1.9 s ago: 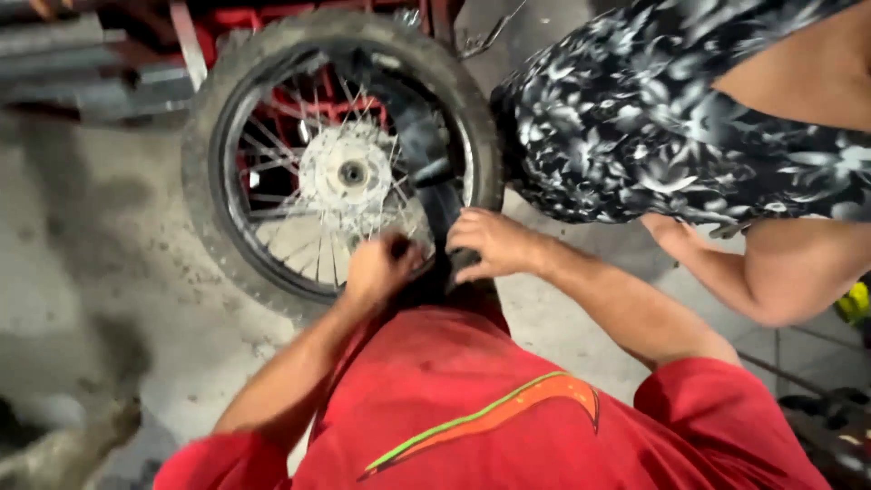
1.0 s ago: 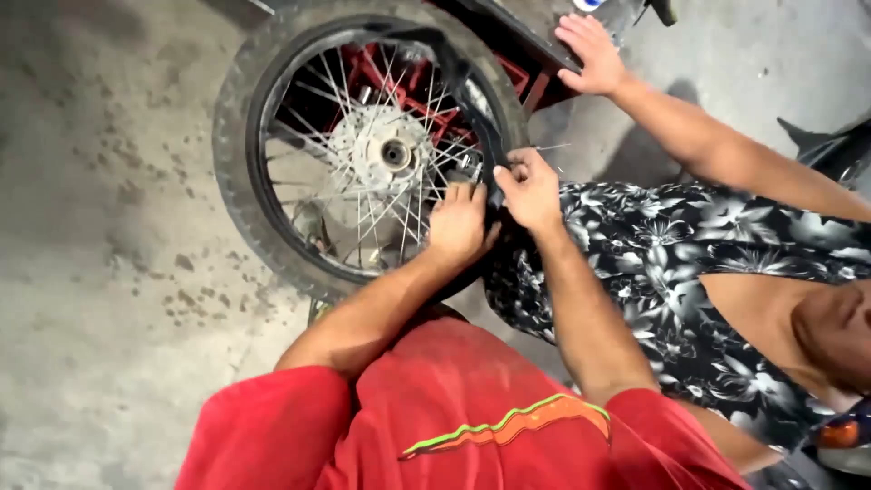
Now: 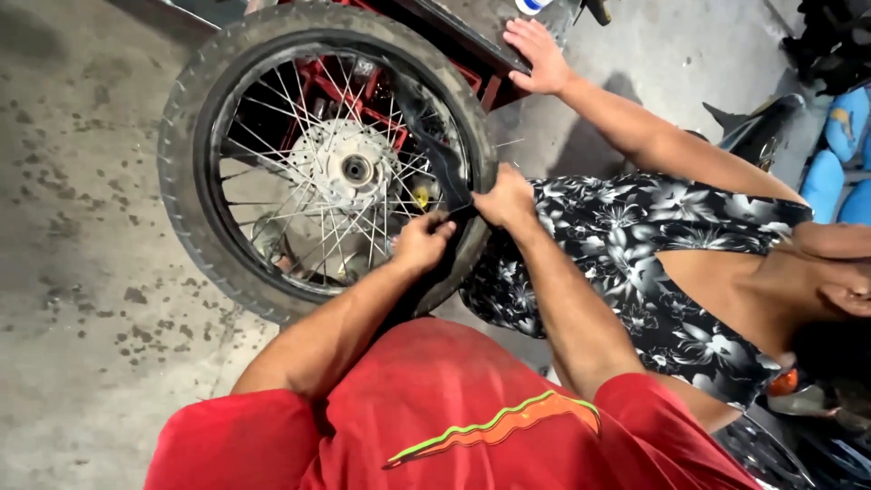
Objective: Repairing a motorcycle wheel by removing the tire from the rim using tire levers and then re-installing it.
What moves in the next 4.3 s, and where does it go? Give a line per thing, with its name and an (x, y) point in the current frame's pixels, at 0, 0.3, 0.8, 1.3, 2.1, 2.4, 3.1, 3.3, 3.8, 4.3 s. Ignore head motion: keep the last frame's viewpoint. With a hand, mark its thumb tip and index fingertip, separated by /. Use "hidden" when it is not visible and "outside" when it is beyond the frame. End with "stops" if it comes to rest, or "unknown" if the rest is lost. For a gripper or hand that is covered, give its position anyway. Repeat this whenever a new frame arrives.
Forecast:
spoked motorcycle wheel with tire: (338, 166) (344, 173) (344, 176) (345, 174) (353, 176) (370, 177) (367, 164) (368, 164) (362, 162) (358, 162)
black rubber inner tube: (435, 152) (430, 150) (417, 151) (422, 165) (420, 147) (432, 150) (408, 111) (415, 112) (434, 124) (445, 148)
left hand: (456, 223)/(450, 216) (473, 255)/(467, 235) (477, 298)/(470, 236) (441, 299)/(433, 267) (424, 311)/(408, 295) (406, 280)/(403, 271) (367, 108)/(382, 86) (383, 100)/(391, 76) (400, 109)/(418, 75) (420, 93)/(419, 86)
right hand: (461, 191)/(491, 178) (471, 202)/(504, 185) (468, 212)/(502, 190) (451, 305)/(428, 257) (445, 309)/(432, 273) (430, 298)/(443, 268) (418, 94)/(436, 35) (415, 87)/(431, 54) (441, 75)/(441, 63) (432, 79)/(437, 60)

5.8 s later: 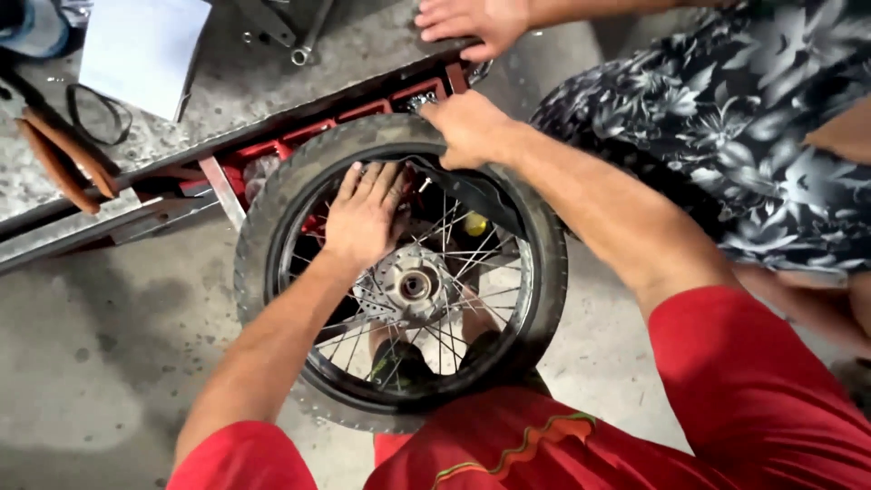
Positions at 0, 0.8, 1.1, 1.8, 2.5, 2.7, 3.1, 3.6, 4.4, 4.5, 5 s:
spoked motorcycle wheel with tire: (404, 275) (402, 278) (399, 279) (399, 273) (392, 296) (392, 290) (393, 284) (397, 273) (412, 278) (403, 262) (406, 269)
black rubber inner tube: (463, 184) (482, 193) (469, 180) (475, 171) (523, 233) (521, 239) (504, 241) hidden hidden hidden hidden
left hand: (410, 215)/(406, 170) (410, 197)/(409, 155) (414, 201)/(408, 156) (397, 280)/(388, 265) (561, 309)/(532, 277) (543, 294)/(519, 271) (518, 282)/(512, 279) (521, 293)/(516, 282) (551, 321)/(545, 314) (528, 296)/(513, 287) (561, 337)/(544, 303)
right hand: (447, 156)/(435, 128) (448, 169)/(426, 106) (470, 204)/(478, 121) (485, 192)/(504, 148) (515, 291)/(545, 254) (554, 310)/(567, 275) (569, 281)/(526, 279) (563, 270)/(516, 269) (558, 308)/(524, 296) (566, 300)/(518, 288) (572, 287)/(535, 282)

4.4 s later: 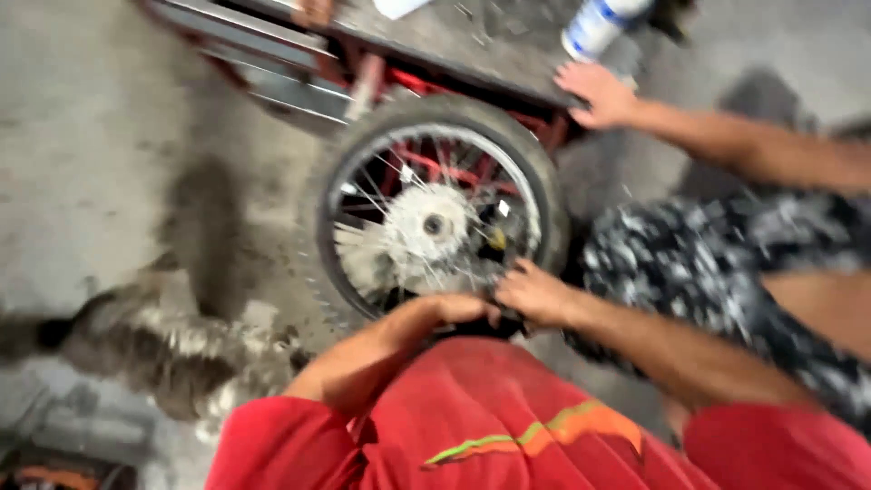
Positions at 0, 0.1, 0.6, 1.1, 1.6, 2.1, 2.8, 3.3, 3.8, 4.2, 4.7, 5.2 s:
spoked motorcycle wheel with tire: (433, 222) (433, 211) (438, 204) (444, 197) (445, 199) (434, 201) (438, 211) (433, 215) (415, 209) (411, 205) (414, 207) (420, 198)
left hand: (506, 319)/(504, 322) (501, 298)/(493, 294) (511, 315)/(511, 302) (514, 290)/(509, 274) (338, 158)/(331, 142) (341, 184)/(312, 163) (439, 161)/(448, 158) (448, 145)/(464, 132) (442, 148)/(468, 118) (456, 151)/(463, 120) (445, 163)/(465, 124) (457, 156)/(469, 120)
right hand: (516, 327)/(498, 295) (525, 329)/(498, 289) (537, 320)/(514, 289) (525, 308)/(515, 282) (524, 299)/(513, 293) (519, 264)/(557, 275) (492, 135)/(505, 119) (500, 127)/(508, 119) (495, 111)/(498, 110) (487, 119)/(492, 105) (491, 119)/(496, 109) (486, 135)/(497, 99)

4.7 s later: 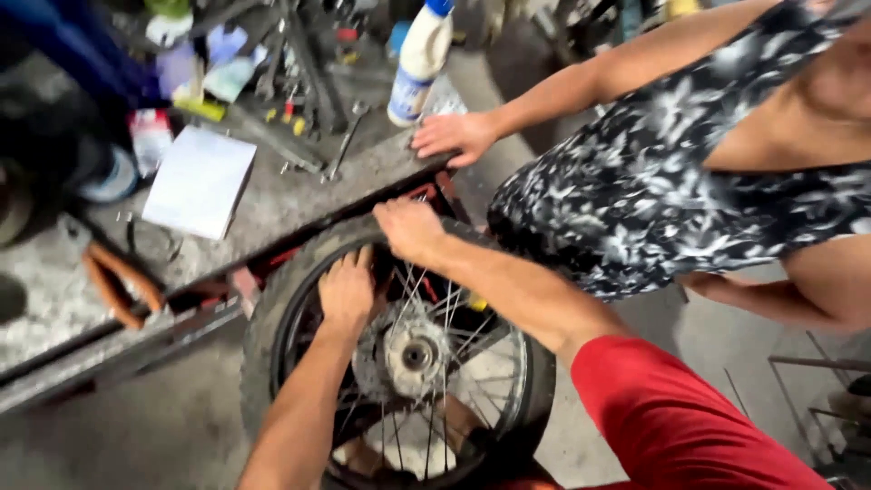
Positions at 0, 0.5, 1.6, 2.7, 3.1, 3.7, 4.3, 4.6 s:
spoked motorcycle wheel with tire: (401, 357) (405, 350) (411, 344) (415, 375) stops
left hand: (384, 295)/(367, 251) (391, 282)/(369, 246) (367, 265)/(363, 243) (365, 299)/(354, 280) (372, 294)/(351, 274) (352, 315)/(346, 286) (356, 307)/(346, 278) (356, 300)/(344, 281)
right hand: (388, 230)/(384, 219) (402, 250)/(387, 217) (388, 258)/(382, 234) (382, 290)/(366, 271) (370, 290)/(360, 265) (371, 300)/(357, 272) (378, 299)/(359, 265) (380, 293)/(362, 268)

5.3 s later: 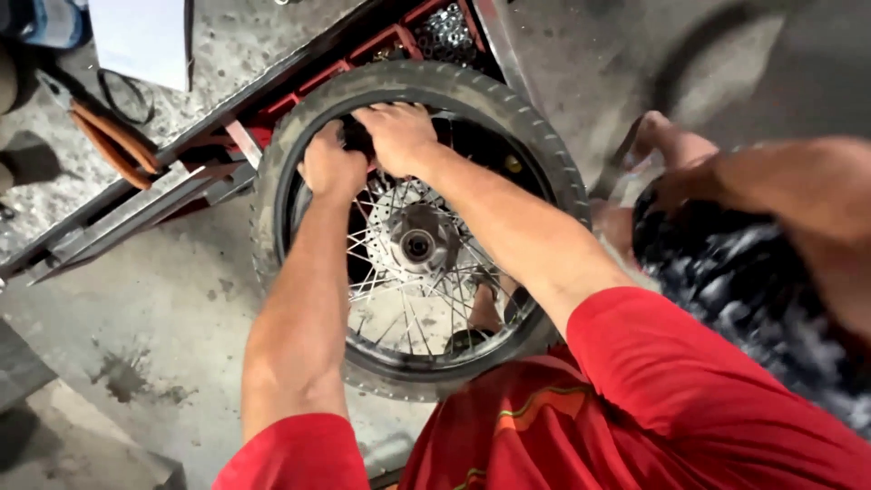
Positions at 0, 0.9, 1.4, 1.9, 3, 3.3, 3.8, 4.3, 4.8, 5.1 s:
spoked motorcycle wheel with tire: (421, 235) (419, 236) (418, 235) (420, 234) (427, 227) (424, 235) (422, 225) (425, 226) (419, 206) (417, 196)
drinking glass: hidden hidden hidden hidden outside outside (15, 225) outside hidden hidden
left hand: (343, 150)/(344, 125) (351, 163)/(333, 122) (353, 159)/(337, 126) (347, 167)/(337, 131) (211, 5)/(136, 17) outside (207, 150)/(141, 106) outside outside outside
right hand: (368, 161)/(360, 121) (381, 151)/(349, 122) (377, 157)/(344, 117) (373, 152)/(356, 127) (359, 149)/(342, 127) (406, 204)/(389, 187) (557, 208)/(596, 162) (547, 212)/(585, 149) (519, 194)/(505, 144) (524, 185)/(510, 142)

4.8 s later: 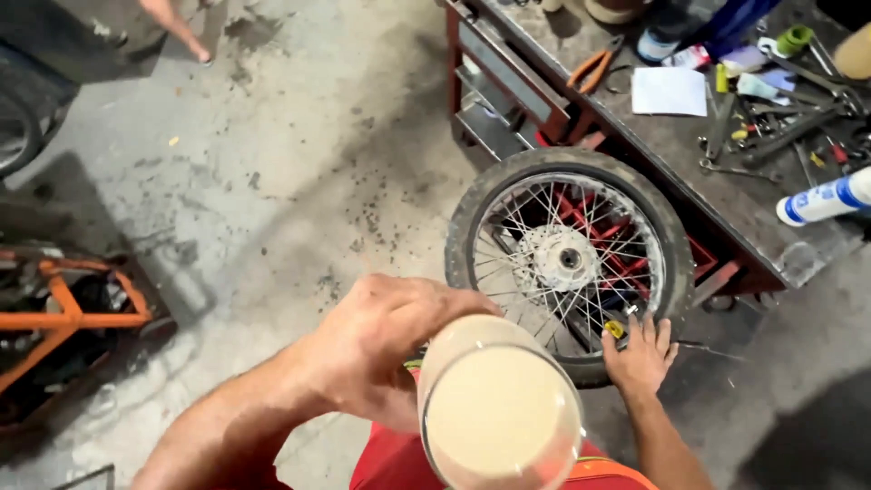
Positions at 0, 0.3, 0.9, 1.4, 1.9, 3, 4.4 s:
drinking glass: (498, 404) (521, 440) (574, 470) outside outside outside outside
left hand: (462, 398)/(491, 312) (473, 429)/(504, 344) (528, 455)/(575, 390) outside/(635, 460) outside unknown
right hand: (606, 334)/(632, 317) (609, 336)/(628, 321) (608, 336)/(627, 319) (610, 333)/(623, 317) (607, 329)/(620, 314) stops

